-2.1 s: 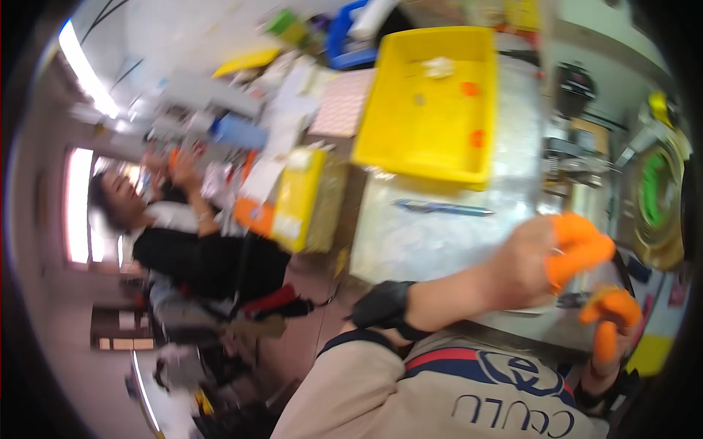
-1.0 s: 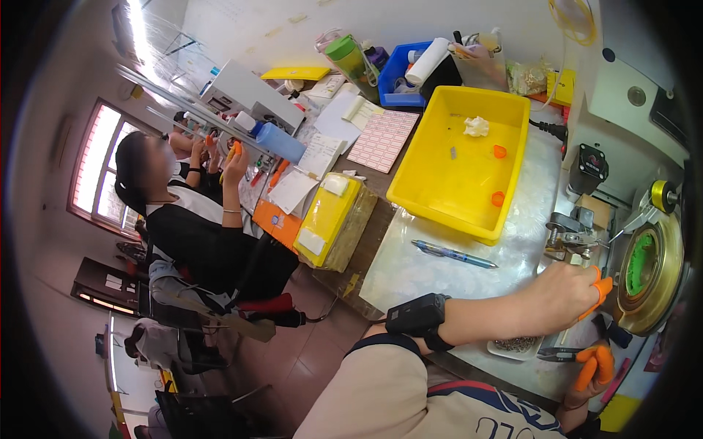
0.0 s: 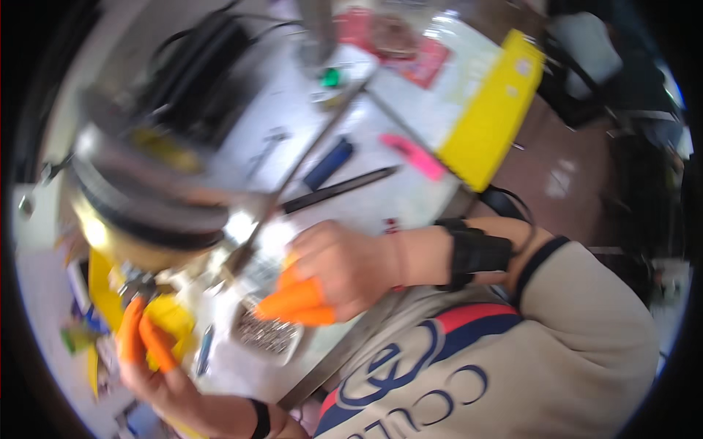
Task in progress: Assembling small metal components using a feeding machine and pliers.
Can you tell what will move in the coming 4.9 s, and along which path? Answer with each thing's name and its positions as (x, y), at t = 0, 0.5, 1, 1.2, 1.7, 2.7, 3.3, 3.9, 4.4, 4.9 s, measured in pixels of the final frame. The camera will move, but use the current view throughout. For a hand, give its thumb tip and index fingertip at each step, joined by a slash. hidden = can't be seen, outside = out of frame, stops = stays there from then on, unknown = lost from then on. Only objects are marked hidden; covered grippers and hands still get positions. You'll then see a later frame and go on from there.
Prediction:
dark metal thread snips: (285, 301) (287, 273) stops
left hand: (149, 324)/(140, 307) (153, 326)/(132, 317) (145, 324)/(134, 312) (158, 319)/(149, 308) (179, 320)/(162, 309) (150, 259)/(144, 230) (135, 301)/(120, 283) (93, 333)/(66, 307) (151, 264)/(145, 239) (284, 401)/(276, 398)
right hand: (294, 318)/(266, 315) (318, 315)/(293, 319) (306, 317)/(276, 320) (309, 306)/(280, 310) (291, 303)/(247, 291) (146, 230)/(137, 213) (197, 281)/(183, 264) (162, 294)/(159, 296) (149, 241)/(139, 222) (270, 325)/(233, 319)

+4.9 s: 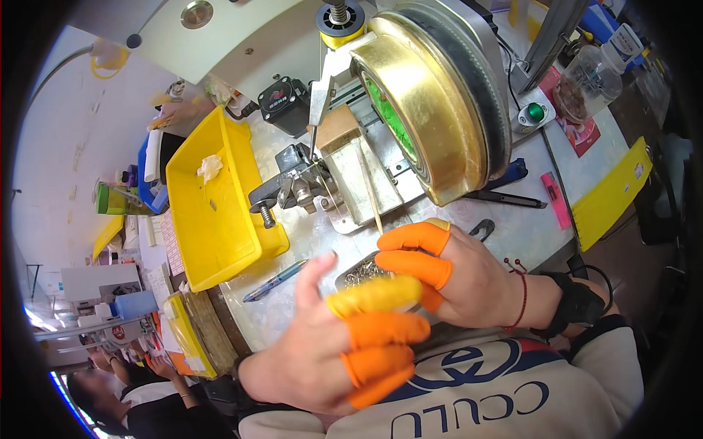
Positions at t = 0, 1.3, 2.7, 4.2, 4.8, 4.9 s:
dark metal thread snips: (480, 232) (480, 232) (452, 260) (451, 306) (468, 270) (491, 258)
thin wooden stick: (370, 192) (391, 243) (361, 216) stops
right hand: (411, 277)/(384, 257) (457, 341)/(437, 340) (476, 270)/(467, 249) (465, 307)/(451, 297) (467, 281)/(462, 261) (478, 267)/(477, 246)

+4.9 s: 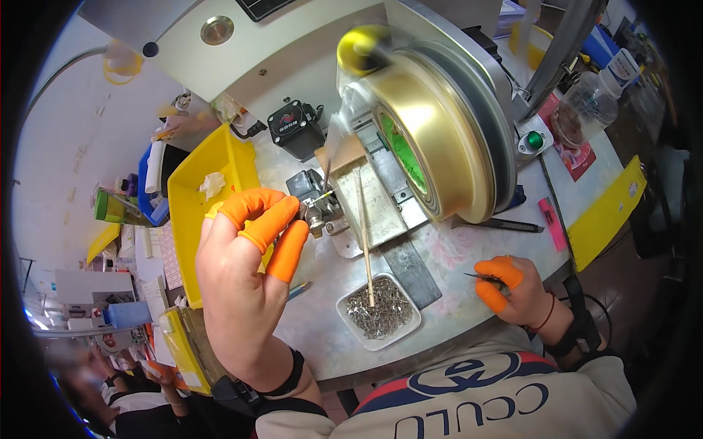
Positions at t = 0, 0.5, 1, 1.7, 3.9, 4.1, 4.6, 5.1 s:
dark metal thread snips: (490, 281) (478, 281) (477, 282) (477, 284) (471, 307) (472, 306) (478, 306) (482, 298)
right hand: (478, 289)/(477, 270) (473, 292)/(471, 271) (473, 292)/(471, 274) (469, 291)/(468, 273) (467, 312)/(447, 296) (468, 312)/(450, 294) (469, 306)/(453, 295) (469, 299)/(457, 290)

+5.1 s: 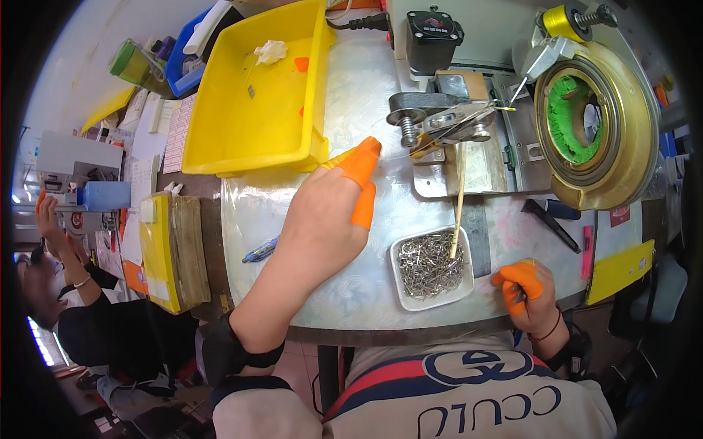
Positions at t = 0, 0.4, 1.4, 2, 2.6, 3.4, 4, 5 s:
dark metal thread snips: (516, 292) (515, 292) (513, 291) (527, 294) (554, 315) (523, 191) (512, 178) (540, 282)
left hand: (366, 196)/(378, 164) (314, 183)/(323, 146) (383, 189)/(400, 165) (276, 232)/(274, 223) (272, 156)/(237, 51) (389, 175)/(386, 153) (470, 54)/(476, 75) (232, 48)/(225, 30)
right hand: (504, 288)/(501, 275) (505, 285)/(502, 271) (504, 289)/(499, 271) (511, 285)/(510, 269) (510, 328)/(511, 282) (524, 149)/(454, 191) (510, 137)/(456, 172) (522, 291)/(516, 283)

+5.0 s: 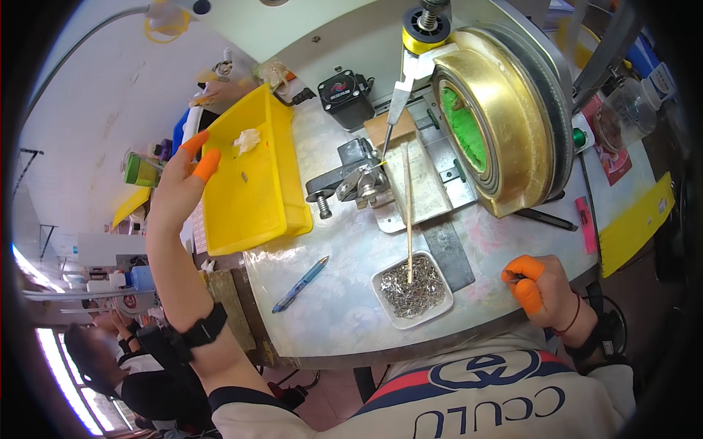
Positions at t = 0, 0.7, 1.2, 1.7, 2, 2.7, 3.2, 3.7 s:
dark metal thread snips: (516, 279) (519, 282) (520, 282) (520, 281) (522, 281) (520, 280) (517, 283) (508, 247)
left hand: (211, 156)/(203, 138) (185, 159)/(181, 142) (183, 227)/(190, 200) (170, 185)/(173, 174) (181, 189)/(172, 191) (174, 215)/(174, 178) (173, 216)/(159, 172) (401, 409)/(425, 356)
right hand: (506, 290)/(505, 282) (508, 292)/(508, 278) (507, 293)/(507, 279) (507, 294)/(507, 277) (508, 294)/(508, 277) (510, 292)/(509, 275) (504, 294)/(508, 271) (464, 360)/(453, 316)

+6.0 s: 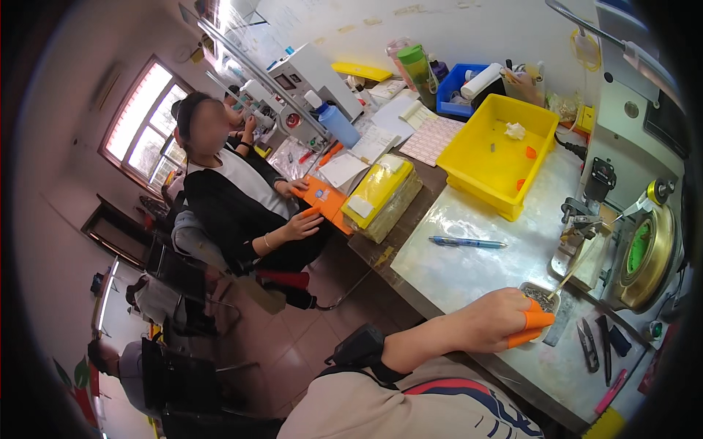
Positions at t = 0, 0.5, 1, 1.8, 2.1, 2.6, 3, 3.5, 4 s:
roll of yellowish packing tape: hidden hidden (527, 397) (516, 378) (520, 379) (510, 394) (525, 384) (483, 374) (489, 380)
left hand: (531, 339)/(549, 321) (564, 404)/(604, 377) (476, 422)/(504, 408) (476, 404)/(494, 387) (473, 407)/(491, 393) (466, 414)/(480, 400) (464, 411)/(482, 401) (454, 395)/(474, 387) (466, 397)/(471, 397)

